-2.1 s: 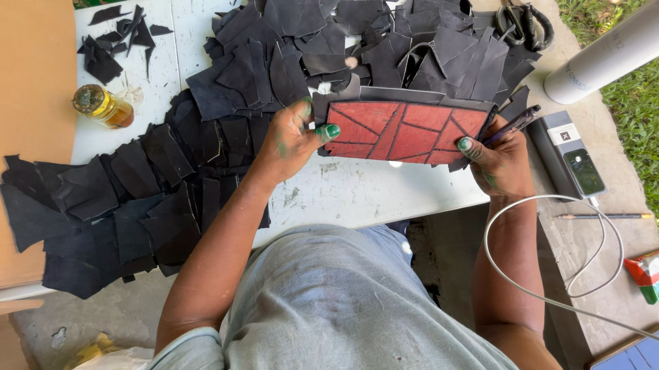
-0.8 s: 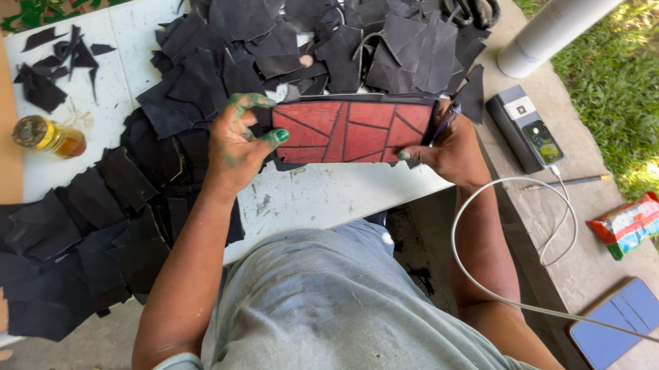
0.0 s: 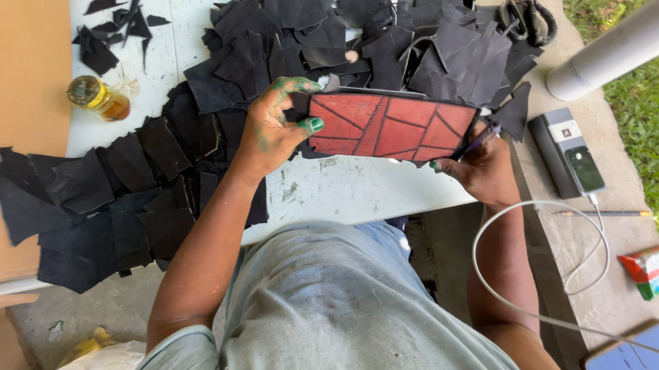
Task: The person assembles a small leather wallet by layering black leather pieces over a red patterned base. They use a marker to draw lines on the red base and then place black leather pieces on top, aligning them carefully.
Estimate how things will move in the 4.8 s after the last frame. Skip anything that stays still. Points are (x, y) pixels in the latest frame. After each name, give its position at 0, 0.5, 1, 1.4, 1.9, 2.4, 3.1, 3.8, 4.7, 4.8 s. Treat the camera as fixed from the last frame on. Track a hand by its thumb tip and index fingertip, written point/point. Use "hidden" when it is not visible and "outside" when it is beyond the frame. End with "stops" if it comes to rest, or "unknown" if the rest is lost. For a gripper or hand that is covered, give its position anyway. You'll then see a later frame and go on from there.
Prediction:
red patterned template: (389, 126) (385, 131) (390, 131) (382, 127) (379, 129) (386, 132) (378, 153) (380, 162) (387, 149) (386, 150)
black leather patchwork panel: (391, 94) (392, 99) (420, 171) (423, 169) (419, 171) (423, 173) (412, 183) (415, 193) (393, 129) (393, 128)
purple pen: (481, 139) (490, 140) (488, 133) (482, 116) (479, 117) (476, 124) (444, 145) (436, 133) (498, 136) (500, 135)
left hand: (320, 126)/(311, 93) (321, 128)/(314, 97) (322, 127)/(316, 92) (318, 118)/(317, 91) (314, 119)/(315, 96) (325, 128)/(321, 98) (330, 151)/(326, 129) (332, 157)/(327, 134) (324, 142)/(320, 121) (324, 142)/(318, 121)
right hand: (432, 162)/(442, 126) (441, 153)/(443, 136) (440, 148)/(442, 125) (438, 141)/(435, 126) (435, 142)/(435, 128) (441, 144)/(437, 129) (422, 165)/(444, 140) (425, 163)/(442, 140) (448, 160)/(466, 136) (447, 160)/(464, 137)

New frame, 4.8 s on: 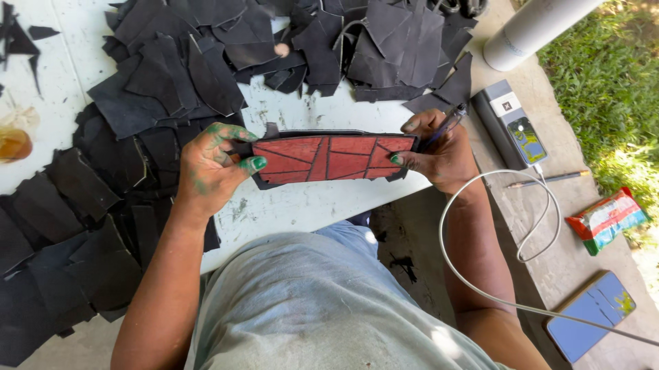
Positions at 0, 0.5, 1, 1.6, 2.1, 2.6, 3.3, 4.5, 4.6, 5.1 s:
black leather patchwork panel: (335, 134) (382, 186) (378, 196) (376, 191) (365, 188) (285, 185) (287, 186) (286, 186) (281, 185) (280, 187)
purple pen: (445, 125) (445, 123) (417, 119) (397, 122) (422, 101) (280, 144) (278, 137) (275, 152) (273, 122) (281, 112)
left hand: (262, 161)/(250, 139) (264, 157)/(246, 124) (280, 155)/(280, 140) (290, 147)/(296, 128) (330, 165)/(339, 154) (372, 219)/(353, 169) (371, 217)/(353, 184) (376, 220)/(349, 182) (375, 220)/(357, 169) (370, 220)/(357, 163)
right hand: (397, 157)/(410, 131) (400, 156)/(411, 133) (387, 158)/(399, 137) (382, 157)/(400, 131) (405, 102)/(396, 100) (283, 171)/(282, 163) (279, 161)/(289, 154) (275, 170)/(289, 160) (276, 154)/(291, 148) (283, 137)/(285, 131)

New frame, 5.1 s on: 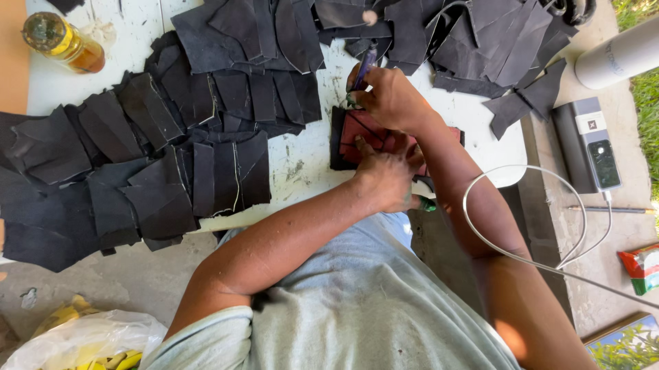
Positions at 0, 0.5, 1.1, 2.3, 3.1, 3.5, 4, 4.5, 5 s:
black leather patchwork panel: (337, 150) (335, 150) (334, 145) (432, 186) stops
purple pen: (364, 70) (391, 73) (380, 81) (401, 79) (422, 80) (452, 92) (499, 103) (499, 104) (505, 148)
left hand: (422, 207)/(424, 145) (401, 169)/(414, 154) (385, 165)/(412, 135) (395, 165)/(422, 135) (394, 166)/(416, 144) (401, 164)/(419, 144) (412, 160)/(431, 140) (415, 161)/(440, 143) (416, 163)/(438, 143)
right hand: (357, 98)/(360, 93) (373, 99)/(372, 94) (374, 102)/(374, 96) (398, 107)/(396, 97) (412, 112)/(406, 101) (434, 114)/(438, 107) (477, 124)/(479, 120) (480, 126)/(481, 118) (480, 155)/(481, 147)

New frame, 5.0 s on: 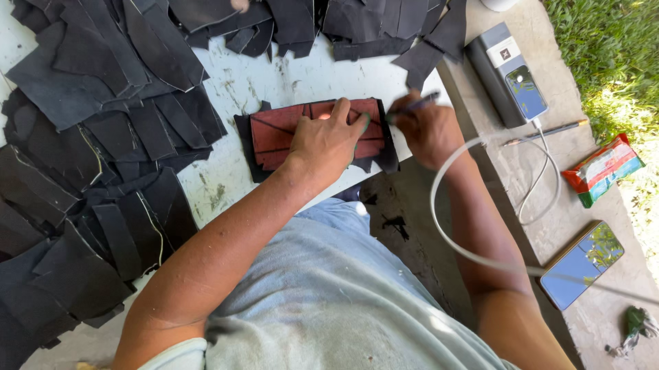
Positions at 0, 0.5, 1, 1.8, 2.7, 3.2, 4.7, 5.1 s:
black leather patchwork panel: (367, 163) (364, 164) (364, 162) (364, 160) (363, 163) (362, 164) (267, 181) (256, 175)
purple pen: (414, 106) (414, 132) (405, 132) (406, 128) (411, 134) (403, 137) (342, 165) (326, 161)
left hand: (339, 147)/(354, 119) (342, 144)/(359, 116) (337, 143)/(357, 116) (340, 144)/(360, 114) (337, 140)/(360, 111) (338, 138)/(358, 115) (286, 148)/(329, 138) (277, 147)/(330, 134)
right hand: (393, 121)/(391, 112) (396, 148)/(395, 140) (391, 148)/(389, 138) (393, 148)/(391, 146) (392, 149)/(388, 142) (382, 155)/(377, 147) (314, 177)/(307, 166) (314, 174)/(309, 161)

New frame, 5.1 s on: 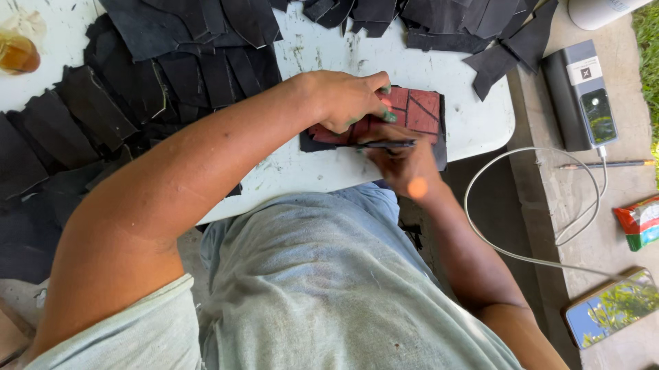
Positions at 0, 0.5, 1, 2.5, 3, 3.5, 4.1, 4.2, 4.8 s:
red patterned template: (379, 115) (388, 125) (385, 119) (392, 111) stops
black leather patchwork panel: (314, 144) (440, 164) (318, 146) (326, 124) stops
purple pen: (389, 144) (364, 150) (410, 150) (344, 105) (342, 105) (342, 106) (344, 109) (343, 105) (334, 69)
left hand: (342, 121)/(395, 121) (340, 120)/(399, 130) (340, 115)/(385, 120) (413, 184)/(393, 144) (411, 185)/(394, 142) (416, 185)/(399, 136) (413, 182)/(398, 138) (411, 182)/(398, 140) (412, 179)/(406, 133)
right hand: (374, 154)/(373, 141) (343, 155)/(341, 145) (386, 154)/(387, 140) (330, 131)/(339, 124) (331, 130)/(347, 128) (332, 131)/(339, 124) (332, 134)/(342, 125) (333, 132)/(342, 125) (323, 104)/(334, 94)

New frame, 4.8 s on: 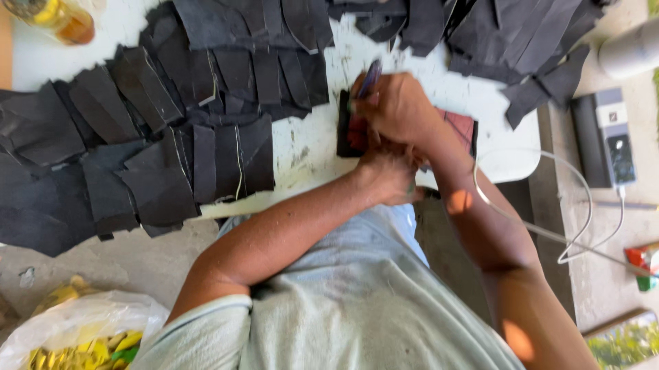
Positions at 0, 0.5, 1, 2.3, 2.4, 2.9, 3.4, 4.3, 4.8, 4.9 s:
red patterned template: (412, 131) (416, 130) (409, 130) (411, 133) (410, 135) (412, 134) (414, 137) (417, 105) stops
black leather patchwork panel: (344, 137) (346, 131) (342, 131) (435, 177) (435, 179) (437, 180) (442, 183) (588, 141) (409, 7) (403, 4)
purple pen: (367, 81) (386, 52) (398, 49) (477, 78) (498, 84) (513, 130) (539, 137) outside (544, 31) (531, 31)
left hand: (425, 197)/(423, 151) (423, 192)/(428, 143) (425, 190)/(425, 138) (411, 151)/(428, 132) (413, 150)/(434, 130) (419, 152)/(447, 128) (411, 160)/(431, 104) (424, 184)/(432, 145) (359, 44)/(362, 34) (356, 48)/(359, 42)
right hand: (352, 113)/(363, 105) (371, 79)/(372, 72) (380, 80)/(380, 74) (449, 99)/(455, 95) (466, 103)/(471, 101) (483, 133)/(490, 129) (501, 151)/(499, 136) outside (498, 59)/(509, 17) (477, 70)/(495, 21)

